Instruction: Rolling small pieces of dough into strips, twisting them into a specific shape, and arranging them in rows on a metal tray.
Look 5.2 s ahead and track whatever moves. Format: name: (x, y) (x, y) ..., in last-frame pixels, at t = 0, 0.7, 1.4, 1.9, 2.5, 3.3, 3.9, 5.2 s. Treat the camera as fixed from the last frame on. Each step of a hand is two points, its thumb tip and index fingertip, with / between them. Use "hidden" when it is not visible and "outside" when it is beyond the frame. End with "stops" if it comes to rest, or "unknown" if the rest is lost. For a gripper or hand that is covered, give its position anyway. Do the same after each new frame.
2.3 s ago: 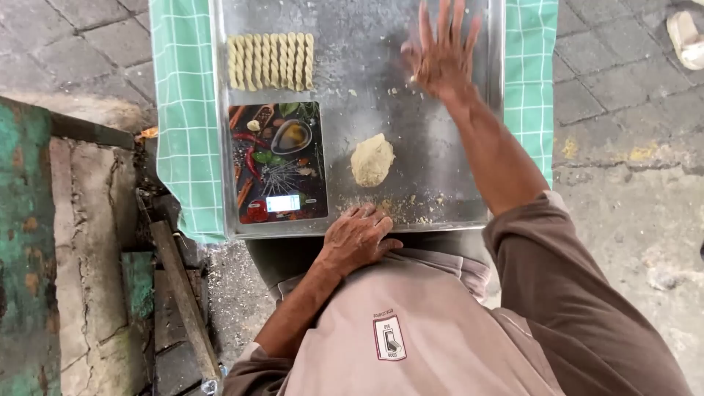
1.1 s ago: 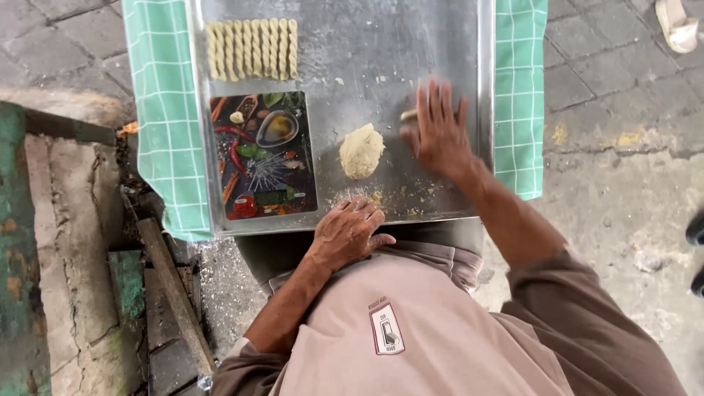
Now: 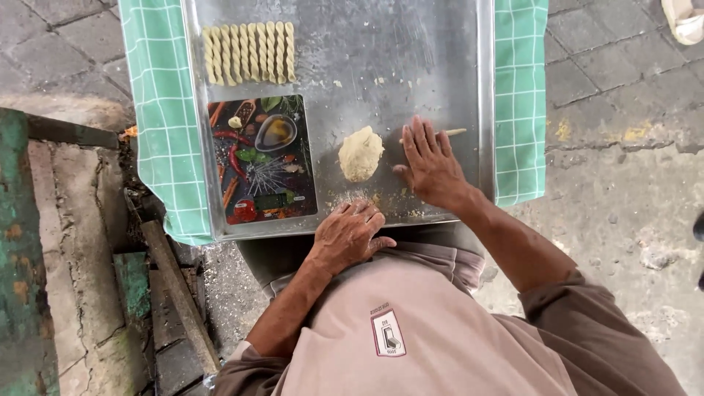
thin dough strip: (433, 135) (423, 83) (427, 96) (434, 132) (421, 74) (420, 88) (414, 89) (418, 107)
right hand: (395, 166)/(405, 128) (379, 82)/(392, 41) (402, 39)/outside (391, 152)/(401, 109) (360, 37)/outside (404, 27)/(403, 10) (413, 61)/(413, 33) (438, 118)/(444, 113)

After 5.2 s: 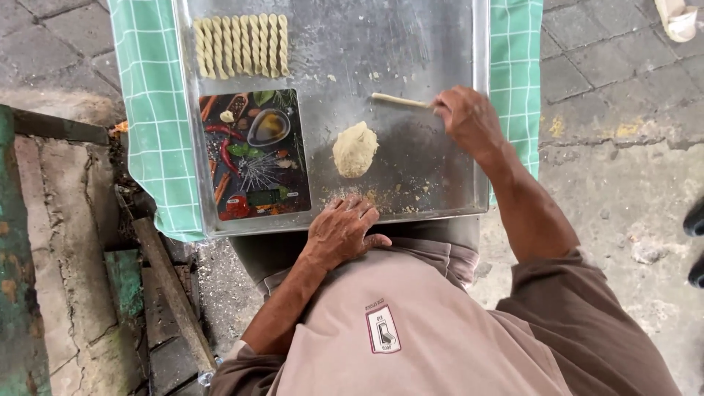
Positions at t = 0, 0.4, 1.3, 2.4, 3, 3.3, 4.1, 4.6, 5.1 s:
thin dough strip: (411, 102) (413, 90) (413, 95) (411, 61) (419, 94) (416, 96) (418, 113) stops
right hand: (432, 113)/(438, 108) (389, 68)/(395, 26) (388, 91)/(392, 55) (362, 30)/outside (388, 136)/(400, 103) (401, 89)/(416, 53) (404, 138)/(419, 93) (459, 115)/(460, 108) (470, 117)/(465, 125)

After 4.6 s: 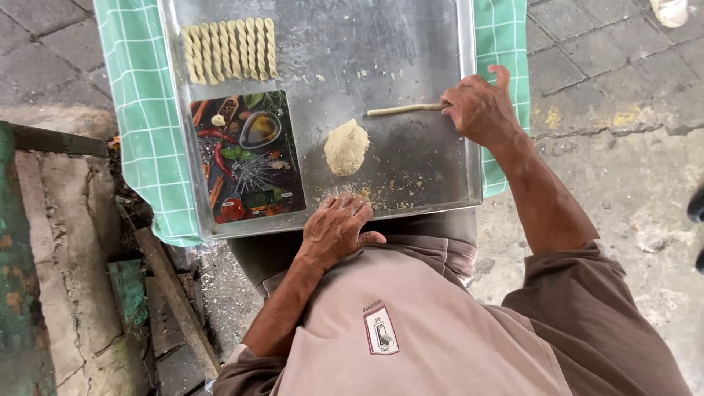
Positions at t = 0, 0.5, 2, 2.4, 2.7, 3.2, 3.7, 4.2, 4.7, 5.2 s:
thin dough strip: (409, 108) (409, 108) (415, 121) (393, 151) (388, 153) (381, 148) (383, 149) (379, 158) (375, 169) (369, 171)
left hand: (385, 238)/(365, 209) (386, 239)/(363, 216) (359, 185)/(359, 175) (386, 168)/(388, 152) (374, 160)/(385, 153) (369, 161)/(373, 153) (372, 164)/(365, 148) (362, 166)/(357, 153) (357, 169)/(355, 157) (356, 170)/(353, 163)
right hand: (448, 110)/(448, 103) (458, 111)/(455, 120) (419, 109)/(415, 106) (403, 156)/(401, 139) (395, 147)/(391, 137) (393, 148)/(393, 137) (399, 145)/(395, 146) (393, 160)/(391, 153) (385, 173)/(383, 171) (381, 165)/(382, 163)

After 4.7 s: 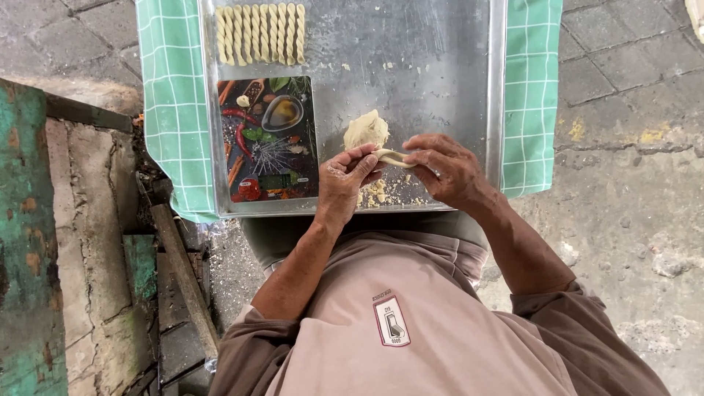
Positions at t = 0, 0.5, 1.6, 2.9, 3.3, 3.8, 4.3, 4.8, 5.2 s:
thin dough strip: (393, 158) (387, 160) (384, 161) (376, 159) (378, 151) (356, 89) (309, 27) (299, 21) (303, 25)
left hand: (375, 158)/(373, 146) (373, 159)/(371, 152) (366, 154)/(362, 147) (353, 153)/(350, 149) (351, 154)/(350, 149) (340, 108)/(335, 100) (307, 60)/(303, 57) (296, 54)/(301, 59) (299, 62)/(305, 64)
right hand: (402, 163)/(402, 161) (400, 155)/(401, 153) (402, 165)/(408, 162) (392, 174)/(396, 158) (399, 150)/(400, 148) (381, 62)/(377, 64) outside/(314, 9) outside/(301, 1) (300, 2)/outside

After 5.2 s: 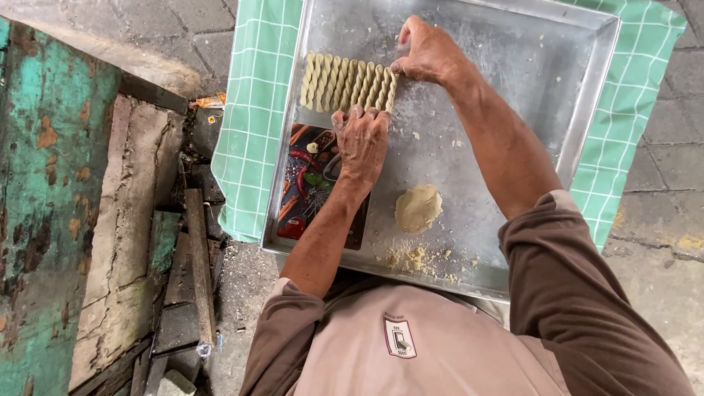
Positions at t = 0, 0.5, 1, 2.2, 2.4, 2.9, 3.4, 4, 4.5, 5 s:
left hand: (377, 125)/(383, 129) (383, 126)/(383, 127) (385, 126)/(383, 125) (385, 126)/(382, 125) (387, 126)/(382, 124) (385, 124)/(381, 122) (385, 126)/(380, 124) (389, 131)/(380, 126) (376, 137)/(367, 135) (349, 160)/(342, 154)
right hand: (395, 71)/(404, 47) (397, 68)/(407, 49) (402, 75)/(390, 73) (399, 70)/(395, 75) (400, 65)/(399, 76) (397, 68)/(392, 72) (404, 68)/(395, 53) (408, 65)/(401, 69) (403, 127)/(390, 127) (412, 136)/(387, 132)

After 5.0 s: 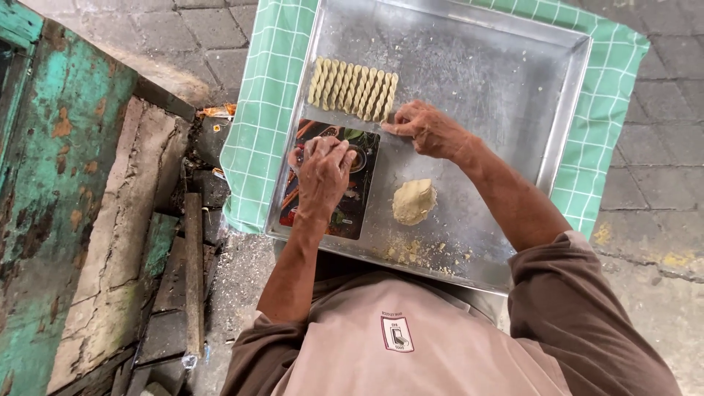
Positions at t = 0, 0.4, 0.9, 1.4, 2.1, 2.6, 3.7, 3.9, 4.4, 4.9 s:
small torn dough piece: hidden hidden hidden hidden (445, 232) (431, 231) (354, 186) stops
left hand: (352, 151)/(345, 147) (392, 206)/(389, 196) (424, 212)/(419, 193) (420, 208)/(425, 193) (444, 242)/(445, 212) (433, 235)/(433, 221) (266, 183)/(268, 169) (268, 183)/(271, 168) (268, 185)/(271, 171) (360, 186)/(352, 172)
right hand: (409, 136)/(387, 131) (428, 160)/(423, 159) (435, 205)/(437, 195) (425, 200)/(428, 196) (451, 231)/(454, 217) (440, 231)/(442, 231) (437, 214)/(439, 212) (437, 213)/(439, 211) (440, 211)/(441, 210) (437, 219)/(436, 215)

